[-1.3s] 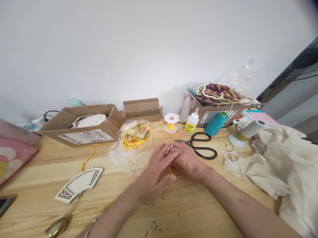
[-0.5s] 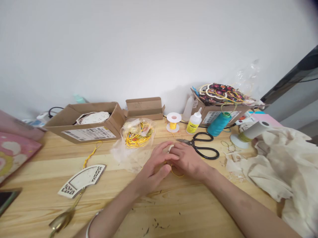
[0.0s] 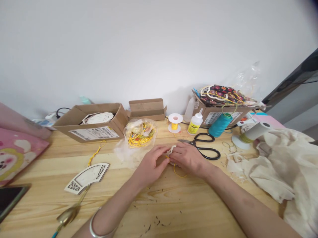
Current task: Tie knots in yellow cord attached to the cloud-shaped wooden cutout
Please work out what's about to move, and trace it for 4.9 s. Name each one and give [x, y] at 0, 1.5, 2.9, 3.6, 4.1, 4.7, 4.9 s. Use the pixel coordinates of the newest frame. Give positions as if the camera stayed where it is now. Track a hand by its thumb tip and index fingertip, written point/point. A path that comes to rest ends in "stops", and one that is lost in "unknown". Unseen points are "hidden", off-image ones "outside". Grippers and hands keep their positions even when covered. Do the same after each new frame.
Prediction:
cloud-shaped wooden cutout: [172, 152] [176, 160] [174, 155] [178, 163] [177, 161] [182, 158] [181, 159]
yellow cord: [175, 171] [172, 166] [168, 161] [171, 162] [170, 157] stops
left hand: [168, 158]/[173, 149] [171, 160]/[170, 168] [167, 155]/[168, 157] [170, 161]/[171, 159] [171, 158]/[171, 159] [171, 151]/[172, 151] [171, 154]/[172, 154]
right hand: [171, 158]/[173, 159] [175, 168]/[177, 171] [172, 162]/[170, 165] [176, 153]/[175, 157] [176, 149]/[174, 152] [178, 146]/[174, 147] [178, 146]/[172, 149]

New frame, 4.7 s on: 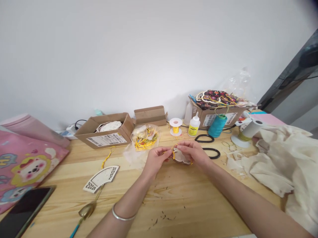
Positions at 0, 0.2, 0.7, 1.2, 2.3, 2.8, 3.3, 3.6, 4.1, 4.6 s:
cloud-shaped wooden cutout: [182, 156] [181, 157] [175, 154] [177, 155] [174, 156] [174, 157] [176, 158] stops
left hand: [173, 150]/[174, 151] [173, 154]/[174, 154] [171, 153]/[173, 158] [171, 153]/[174, 157] [170, 153]/[172, 152] [169, 153]/[168, 145] [170, 155]/[171, 147] [173, 155]/[170, 145] [169, 154]/[167, 144] [169, 154]/[166, 144]
right hand: [178, 146]/[175, 147] [178, 146]/[173, 149] [174, 156]/[168, 153] [175, 154]/[170, 152] [175, 153]/[172, 154] [174, 154]/[172, 153] [175, 153]/[172, 154] [175, 155]/[174, 155] [186, 162]/[185, 165] [172, 153]/[172, 148]

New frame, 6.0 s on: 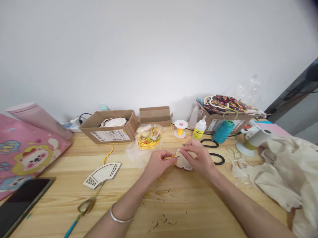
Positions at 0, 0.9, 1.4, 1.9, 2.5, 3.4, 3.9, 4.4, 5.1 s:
yellow cord: [174, 157] [173, 157] [176, 159] [176, 158] [178, 160] [175, 168] [175, 167] [178, 164] [182, 165]
left hand: [177, 159]/[176, 158] [178, 158]/[177, 158] [176, 156]/[178, 159] [175, 154]/[178, 156] [177, 157]/[178, 159] [166, 147]/[173, 138] stops
right hand: [182, 150]/[180, 152] [175, 163]/[171, 152] [178, 158]/[175, 155] [181, 155]/[176, 154] [179, 153]/[178, 156] [180, 152]/[177, 155] stops

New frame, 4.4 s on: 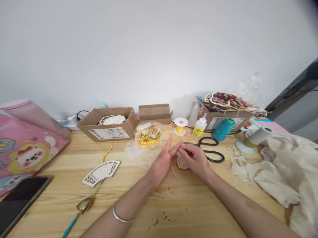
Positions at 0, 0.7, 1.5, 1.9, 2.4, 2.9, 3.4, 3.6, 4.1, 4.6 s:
yellow cord: [178, 162] [182, 163] [179, 159] [181, 160] [184, 161] [186, 161] [180, 157] stops
left hand: [166, 146]/[173, 136] [167, 145]/[172, 136] [173, 150]/[173, 152] [175, 153]/[172, 166] [189, 179]/[187, 188] [181, 168]/[183, 145] [179, 158]/[180, 156] [177, 156]/[178, 156] stops
right hand: [181, 150]/[177, 153] [181, 149]/[177, 151] [180, 150]/[175, 154] [184, 146]/[177, 150] [186, 144]/[178, 150] [184, 148]/[176, 150] [183, 150]/[180, 150] [182, 152]/[179, 152] stops

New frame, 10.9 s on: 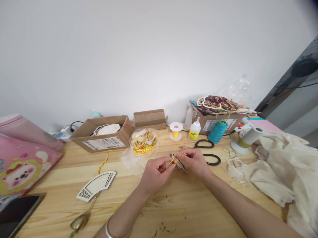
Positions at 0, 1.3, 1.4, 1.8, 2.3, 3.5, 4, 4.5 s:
cloud-shaped wooden cutout: [179, 164] [180, 162] [180, 162] [176, 162] [176, 168] [178, 168] [173, 170] [174, 172]
yellow cord: [175, 160] [174, 158] [174, 157] [174, 158] [171, 164] [177, 154] [169, 163] [167, 166]
left hand: [173, 166]/[175, 161] [169, 161]/[168, 162] [168, 160]/[169, 161] [172, 161]/[172, 152] [170, 162]/[173, 161] [172, 162]/[171, 160] [169, 162]/[171, 160] [170, 166]/[171, 164]
right hand: [177, 154]/[177, 160] [177, 154]/[178, 160] [177, 154]/[178, 160] [174, 159]/[174, 164] [172, 161]/[172, 165] [193, 141]/[190, 139] [172, 163]/[166, 160] [172, 165]/[172, 164]

